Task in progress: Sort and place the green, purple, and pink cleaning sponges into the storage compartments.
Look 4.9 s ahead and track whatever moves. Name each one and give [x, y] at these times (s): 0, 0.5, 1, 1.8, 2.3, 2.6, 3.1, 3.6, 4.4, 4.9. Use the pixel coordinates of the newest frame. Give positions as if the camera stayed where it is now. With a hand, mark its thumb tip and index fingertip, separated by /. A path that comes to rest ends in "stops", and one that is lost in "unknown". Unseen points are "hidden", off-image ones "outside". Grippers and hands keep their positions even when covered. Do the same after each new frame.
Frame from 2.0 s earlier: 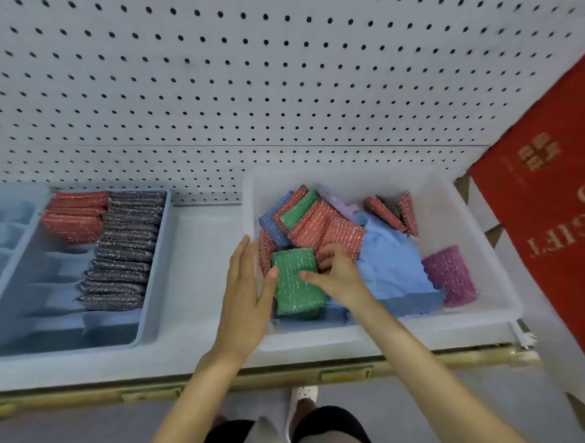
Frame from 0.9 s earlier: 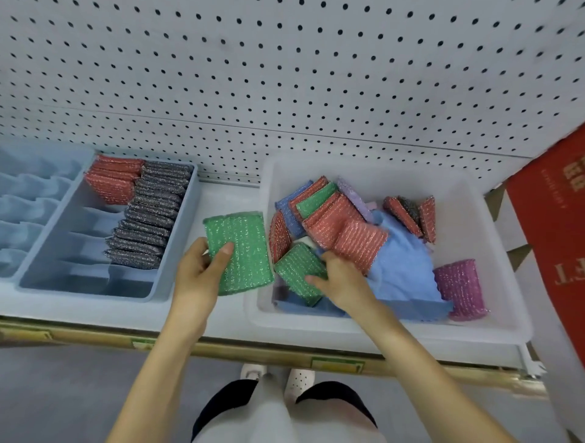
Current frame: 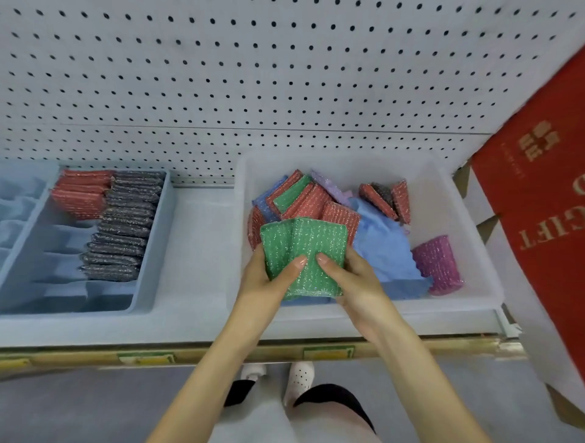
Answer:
green sponge: [276, 247] [320, 241] [332, 250] [319, 269] stops
green sponge: [317, 258] [357, 255] [359, 271] [359, 259] stops
red sponge: [401, 201] [401, 201] [402, 200] [406, 203] [299, 219] [229, 226] [209, 215] [192, 208] [95, 258] outside
red sponge: [341, 217] [341, 217] [341, 217] [351, 215] [268, 207] [189, 215] [171, 211] [180, 211] hidden hidden
red sponge: [314, 205] [314, 205] [314, 205] [314, 205] [314, 205] [316, 212] [322, 193] [238, 237] [151, 252] [62, 256]
red sponge: [299, 202] [299, 202] [299, 202] [299, 202] [299, 202] [300, 201] [313, 165] [205, 215] hidden hidden
red sponge: [255, 227] [255, 227] [255, 227] [255, 227] [255, 227] [255, 227] [255, 227] [256, 233] [258, 244] [102, 216]
left hand: [300, 256]/[295, 238] [342, 256]/[338, 241] [353, 264]/[337, 259] [345, 209]/[336, 223] [305, 211]/[294, 204] [229, 222]/[225, 216] [213, 206]/[195, 200] [232, 220]/[206, 211] [123, 248]/[120, 248] [12, 262]/[24, 252]
right hand: [318, 256]/[313, 241] [354, 255]/[351, 245] [403, 192]/[400, 203] [406, 197]/[395, 201] [306, 206]/[302, 212] [311, 208]/[322, 179] [316, 186]/[317, 172] [225, 210]/[227, 194] [252, 245]/[256, 237] [118, 219]/[105, 202]

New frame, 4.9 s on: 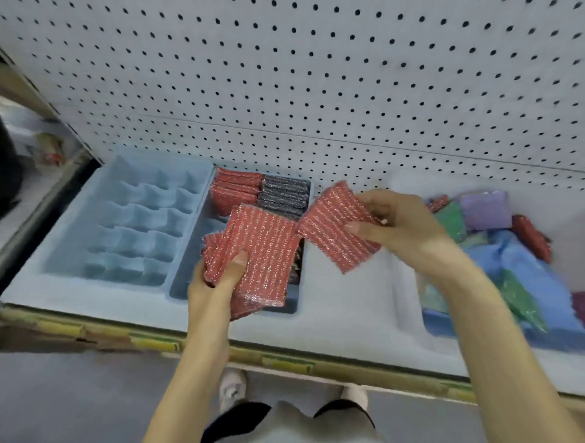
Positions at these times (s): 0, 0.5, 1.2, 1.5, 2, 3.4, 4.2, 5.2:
red sponge: [214, 256] [38, 254] [45, 248] [62, 229] [110, 211] [101, 277] [90, 300] [133, 270]
red sponge: [261, 255] [60, 258] [64, 252] [87, 228] [141, 210] [205, 205] [209, 206] [198, 202]
red sponge: hidden hidden hidden hidden hidden [95, 232] [86, 253] [189, 246]
red sponge: [341, 226] [216, 193] [211, 205] [222, 207] [198, 189] hidden hidden hidden
left hand: [250, 257]/[231, 246] [61, 256]/[70, 246] [65, 256]/[83, 247] [73, 232]/[97, 228] [138, 213]/[134, 209] [82, 234]/[90, 232] [75, 257]/[80, 255] [139, 268]/[148, 253]
right hand: [344, 229]/[343, 212] [229, 202]/[236, 184] [240, 204]/[231, 195] [251, 224]/[239, 205] [152, 229]/[170, 214] [241, 213]/[229, 196] [232, 212]/[231, 202] [202, 238]/[209, 231]

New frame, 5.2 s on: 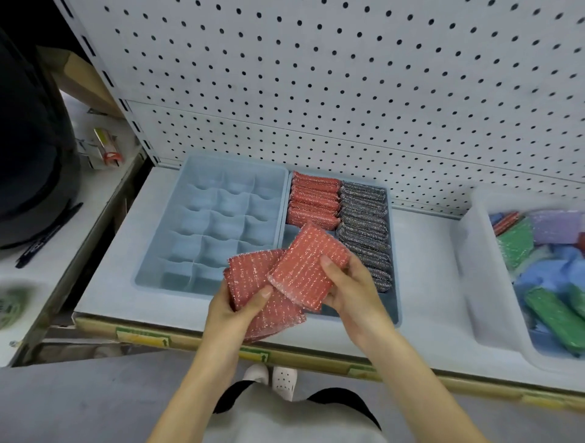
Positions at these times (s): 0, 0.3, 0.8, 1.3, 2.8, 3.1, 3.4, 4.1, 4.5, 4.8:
red sponge: [256, 290] [237, 292] [231, 304] [268, 297] [300, 233] [300, 234] [299, 237] [292, 243] hidden hidden
red sponge: hidden [242, 336] [228, 352] [266, 340] [233, 294] [232, 299] [238, 301] [327, 231] [308, 242] [302, 245]
red sponge: [309, 266] [313, 220] [296, 230] [307, 235] hidden hidden hidden hidden hidden hidden
left hand: [273, 290]/[259, 270] [228, 279]/[223, 265] [204, 283]/[217, 277] [249, 273]/[255, 266] [208, 290]/[211, 284] [207, 294]/[210, 288] [215, 295]/[217, 288] [264, 277]/[258, 266] [281, 291]/[263, 276] [280, 287]/[264, 273]
right hand: [320, 258]/[321, 248] [330, 219]/[318, 194] [312, 233]/[307, 221] [267, 290]/[279, 280] [327, 249]/[320, 237] [320, 244]/[314, 228] [317, 240]/[306, 227] [331, 237]/[334, 222] [344, 253]/[325, 236] [327, 264]/[316, 252]

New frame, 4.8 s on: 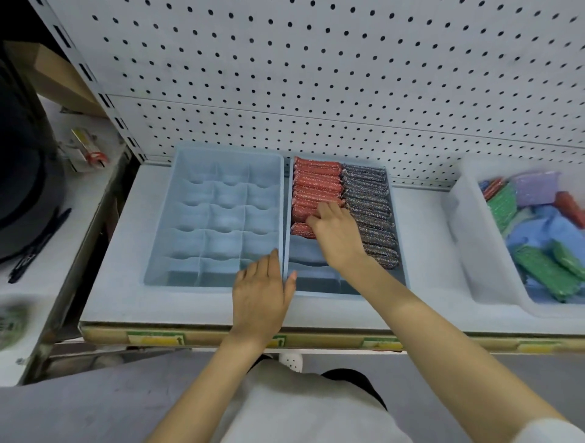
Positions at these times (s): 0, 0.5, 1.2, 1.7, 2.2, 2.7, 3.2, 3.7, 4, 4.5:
green sponge: [503, 206] [503, 206] [503, 206] [503, 206] [503, 206] [496, 209] [497, 214] outside outside outside
red sponge: [493, 188] [493, 188] [493, 188] [493, 188] [493, 188] [490, 199] [497, 199] outside outside [581, 227]
blue sponge: hidden hidden hidden hidden [534, 208] [493, 209] [502, 198] outside outside outside
red sponge: [570, 208] [570, 208] [570, 208] [570, 208] [570, 208] [570, 208] [570, 208] [570, 208] [571, 212] outside
left hand: [291, 271]/[272, 260] [286, 275]/[278, 244] [290, 275]/[282, 245] [396, 234]/[378, 205] [569, 254]/[526, 226] [537, 244]/[495, 220] [528, 244]/[491, 222] outside outside/[583, 233] [580, 240]/[559, 233]
right hand: [332, 245]/[320, 234] [318, 227]/[322, 211] [318, 237]/[311, 227] [466, 229]/[465, 211] outside/[584, 244] [490, 216]/[492, 195] [492, 223]/[489, 198] outside outside outside

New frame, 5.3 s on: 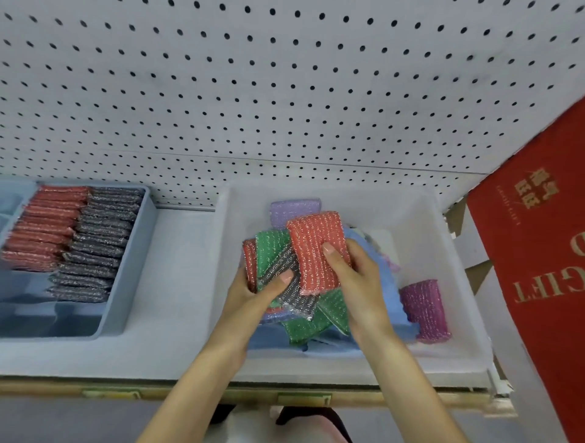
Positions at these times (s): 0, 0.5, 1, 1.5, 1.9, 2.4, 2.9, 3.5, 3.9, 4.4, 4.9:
green sponge: [271, 251] [21, 291] outside outside outside outside outside outside outside outside outside
red sponge: [250, 262] [27, 307] outside outside outside outside outside outside outside outside outside
blue sponge: [275, 315] [87, 354] outside outside outside outside outside outside outside outside outside
red sponge: [319, 251] [177, 254] outside [15, 270] [16, 276] [21, 274] stops
gray sponge: [288, 281] [119, 289] outside outside outside outside [50, 294] [81, 307] [61, 307] [15, 317] [15, 317]
left hand: [298, 272]/[275, 249] [94, 305]/[86, 290] outside outside outside outside outside outside outside outside outside
right hand: [324, 245]/[320, 239] [183, 252]/[178, 246] [6, 260]/[2, 249] [42, 277]/[21, 270] [26, 275]/[27, 261] outside [59, 309]/[51, 296] [95, 313]/[88, 303] [68, 301]/[75, 298] outside outside

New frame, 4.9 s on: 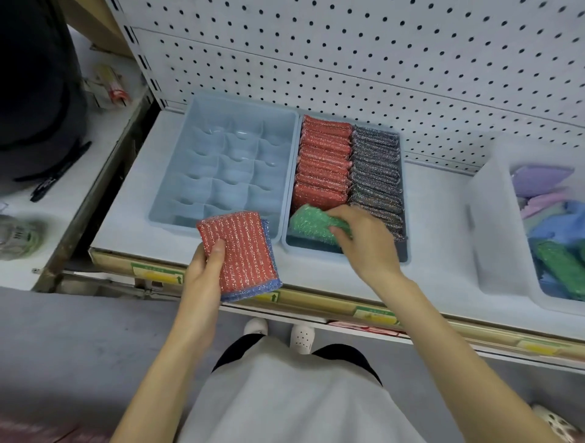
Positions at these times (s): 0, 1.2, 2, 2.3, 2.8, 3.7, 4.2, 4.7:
green sponge: [316, 225] [306, 207] stops
red sponge: [239, 253] [297, 243] [314, 194] [309, 205] [310, 206] [314, 202] stops
blue sponge: [254, 290] [297, 284] [241, 245] [242, 245] [249, 245] [313, 231] [302, 233] [310, 236]
left hand: [219, 237]/[231, 233] [285, 234]/[287, 213] [227, 240]/[216, 220] [228, 241]/[221, 224] [235, 240]/[228, 225] [297, 239]/[277, 232] [296, 238]/[281, 220] [296, 237]/[279, 219]
right hand: [333, 224]/[327, 210] [292, 247]/[300, 233] [326, 196]/[333, 185] [324, 203]/[319, 195] [325, 203]/[320, 204] [328, 229]/[321, 214] [321, 240]/[304, 211] [319, 237]/[312, 218]

